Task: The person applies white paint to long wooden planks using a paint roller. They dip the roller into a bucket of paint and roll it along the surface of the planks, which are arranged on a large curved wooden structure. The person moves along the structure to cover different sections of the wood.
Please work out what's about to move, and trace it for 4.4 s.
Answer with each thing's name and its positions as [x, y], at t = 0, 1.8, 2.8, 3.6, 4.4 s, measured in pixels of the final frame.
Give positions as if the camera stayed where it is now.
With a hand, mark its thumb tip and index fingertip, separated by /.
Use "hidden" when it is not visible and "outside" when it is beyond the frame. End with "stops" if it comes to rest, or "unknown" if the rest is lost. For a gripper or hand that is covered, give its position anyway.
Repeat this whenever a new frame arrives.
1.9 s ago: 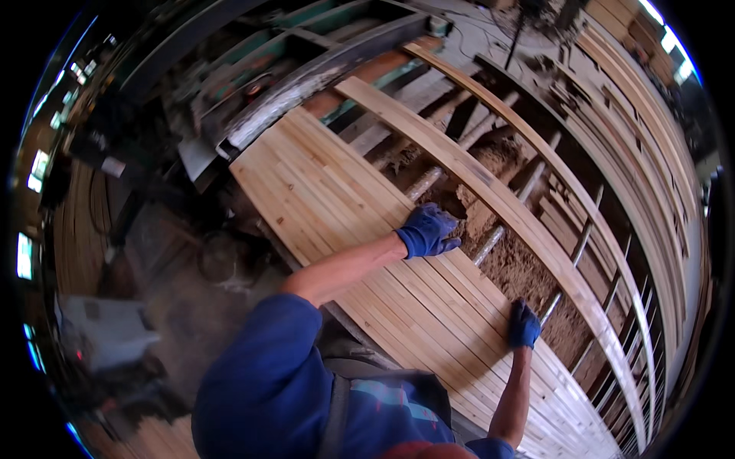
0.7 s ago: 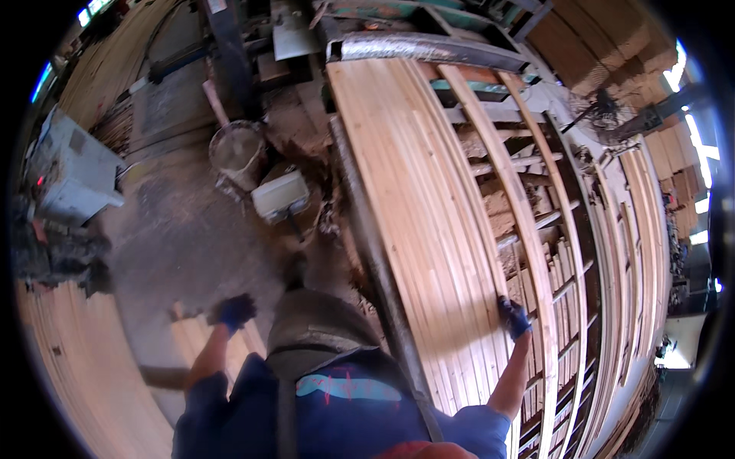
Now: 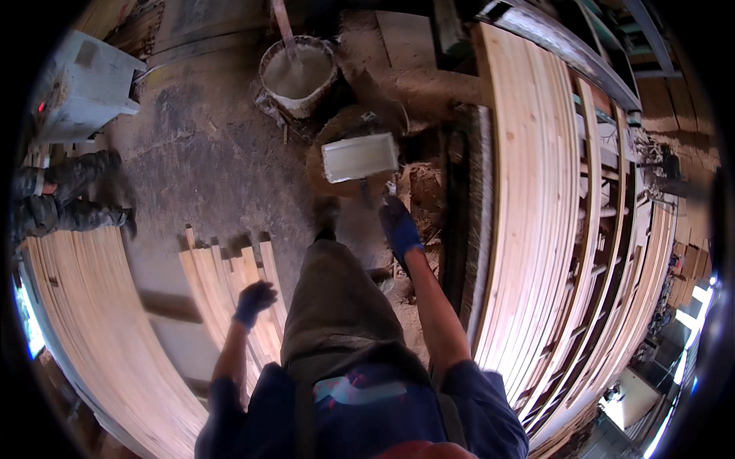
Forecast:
paint roller with box-shaped hopper: [359, 158] [534, 260] [560, 294] [577, 97] [576, 92]
left hand: [260, 282]/[271, 286] [337, 109]/[338, 112] [444, 64]/[439, 77] [484, 69]/[491, 73] [503, 79]/[510, 81]
right hand: [385, 217]/[385, 206] [518, 294]/[518, 288] [553, 312]/[553, 308] [575, 115]/[571, 111] [569, 114]/[566, 118]

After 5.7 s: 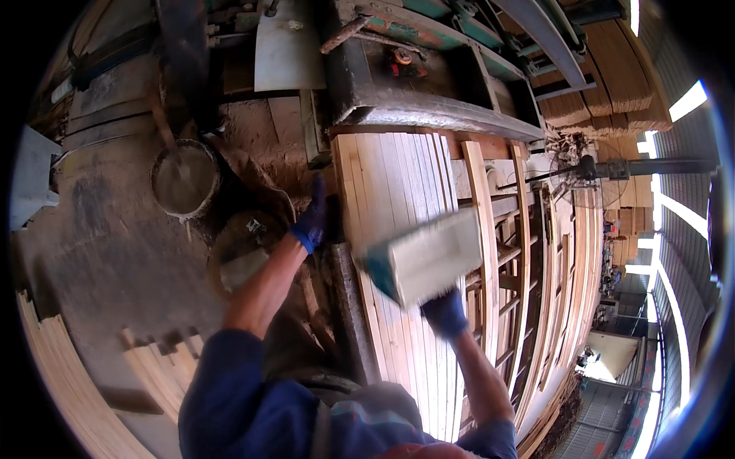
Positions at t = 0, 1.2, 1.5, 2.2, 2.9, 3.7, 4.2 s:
paint roller with box-shaped hopper: [425, 257] [446, 398] [477, 408] [459, 124] outside [417, 297] outside
left hand: [319, 175]/[363, 189] [321, 165]/[360, 179] [323, 169]/[356, 180] [315, 172]/[339, 184] [327, 274]/[319, 254] [304, 304]/[309, 292] [216, 358]/[220, 365]
right hand: [417, 290]/[418, 285] [424, 395]/[420, 386] [452, 406]/[450, 401] [453, 158]/[452, 158] outside [417, 309]/[417, 314] outside

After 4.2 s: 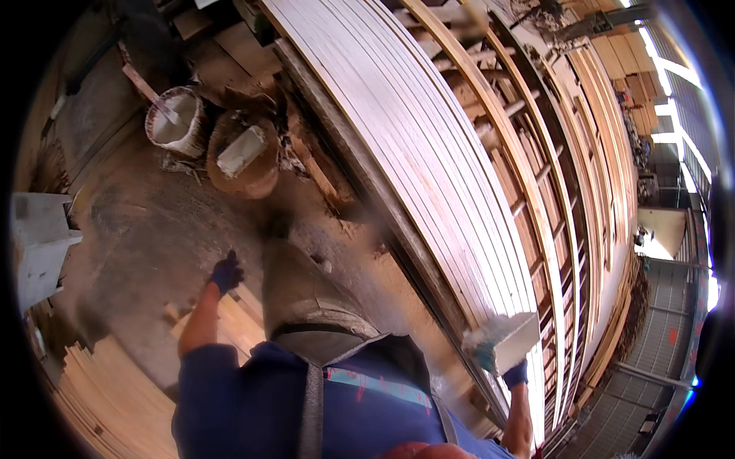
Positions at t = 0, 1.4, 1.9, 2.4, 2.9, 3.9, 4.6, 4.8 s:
paint roller with box-shaped hopper: [505, 343] outside [255, 145] [243, 155] [230, 148] stops
wooden stirring paddle: [148, 92] [148, 92] [148, 92] [148, 92] [148, 92] [125, 148] [166, 162] [166, 166]
left hand: [232, 248]/[241, 261] [176, 278]/[189, 281] [144, 270]/[152, 270] [145, 257]/[152, 259] [130, 236]/[135, 237] [113, 129]/[122, 119] [162, 112]/[165, 104] [160, 116]/[161, 109]
right hand: [496, 358]/[496, 353] outside [265, 168]/[273, 168] [254, 176]/[259, 175] [243, 164]/[253, 160] [142, 119]/[132, 127] [162, 188]/[169, 189] [164, 188]/[170, 189]

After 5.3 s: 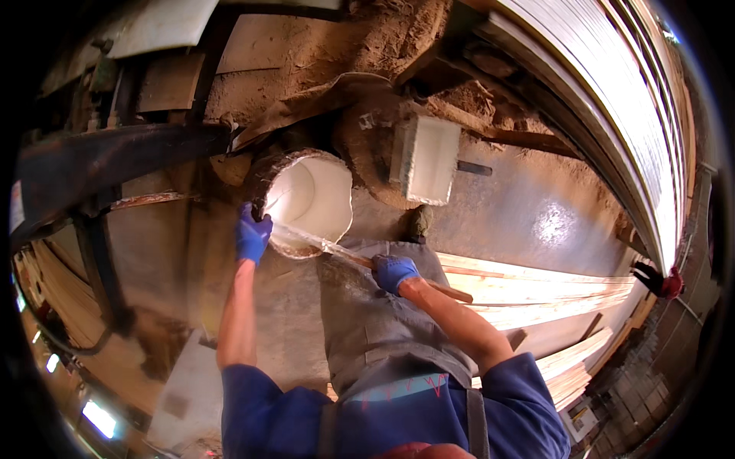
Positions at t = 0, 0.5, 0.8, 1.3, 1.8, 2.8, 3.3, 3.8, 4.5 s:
bucket of white paint: [303, 203] [395, 310] [493, 324] [617, 272] [648, 259] [639, 217] [529, 218] [459, 207] [451, 204]
wooden stirring paddle: [365, 264] [365, 291] [406, 290] [464, 264] [485, 257] [473, 238] [440, 245] [476, 253] [564, 268]
left hand: [266, 216]/[254, 204] [317, 285]/[257, 274] [424, 277]/[365, 270] [533, 252]/[517, 237] [566, 229]/[559, 224] [550, 199]/[540, 183] [459, 188]/[394, 165] [348, 176]/[306, 174] [336, 162]/[301, 160]
right hand: [376, 271]/[377, 266] [383, 302]/[381, 291] [428, 299]/[422, 285] [485, 278]/[478, 266] [505, 270]/[497, 258] [493, 253]/[486, 240] [458, 259]/[457, 248] [492, 266]/[484, 238] [588, 292]/[586, 271]

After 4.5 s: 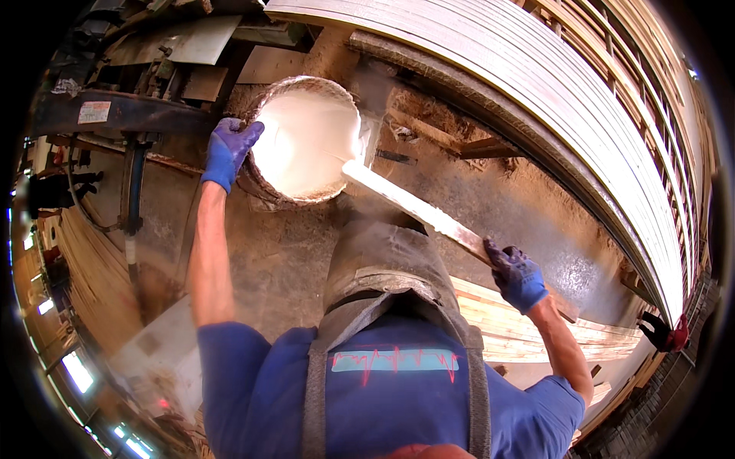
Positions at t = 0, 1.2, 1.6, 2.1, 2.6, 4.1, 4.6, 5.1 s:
bucket of white paint: [301, 140] [304, 138] [302, 138] [288, 141] [275, 162] [282, 166] [273, 163] [273, 163]
wooden stirring paddle: [450, 228] [425, 202] [474, 225] [408, 237] [389, 201] [216, 144] stops
left hand: [260, 124]/[248, 125] [259, 128]/[247, 126] [254, 133]/[244, 130] [244, 150]/[232, 148] [245, 173]/[229, 173] [254, 171]/[252, 169] [248, 202]/[252, 203] [279, 217]/[287, 221]
right hand: [500, 271]/[491, 243] [470, 225]/[463, 210] [519, 270]/[516, 258] [421, 266]/[417, 257] [393, 236]/[392, 234] [274, 185]/[278, 188] [343, 162]/[355, 157] [316, 175]/[325, 174]

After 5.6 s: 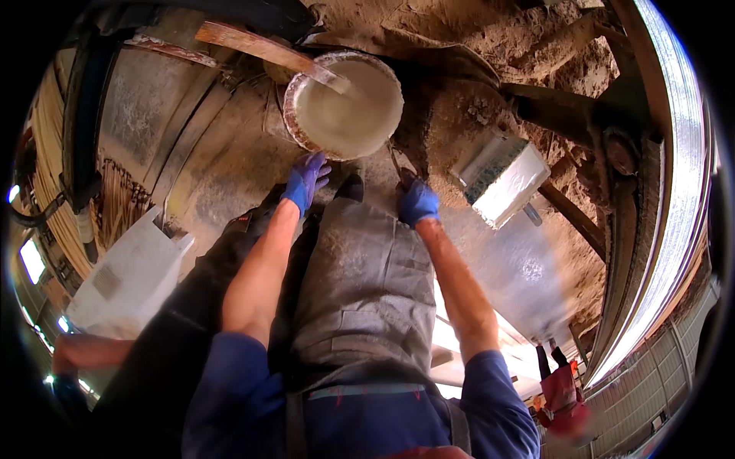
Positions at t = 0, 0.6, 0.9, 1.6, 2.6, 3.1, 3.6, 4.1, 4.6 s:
paint roller with box-shaped hopper: [503, 181] [503, 181] [503, 181] [503, 181] [498, 179] [661, 323] [675, 317] [670, 308] [699, 254]
small thin stick: [395, 162] [441, 153] [397, 139] hidden hidden hidden hidden hidden hidden
left hand: [321, 154]/[322, 154] [319, 197]/[326, 200] [323, 193]/[333, 196] [333, 196]/[339, 199] [395, 321]/[394, 316] [457, 305]/[457, 295] [518, 285]/[520, 280] [548, 317]/[547, 314] [548, 307]/[548, 299]
right hand: [399, 183]/[403, 172] [438, 164]/[435, 154] [410, 169]/[411, 155] [444, 145]/[464, 141] [508, 200]/[505, 190] [642, 328]/[646, 311] [663, 326]/[665, 322] [662, 316]/[663, 310] [697, 265]/[695, 253]

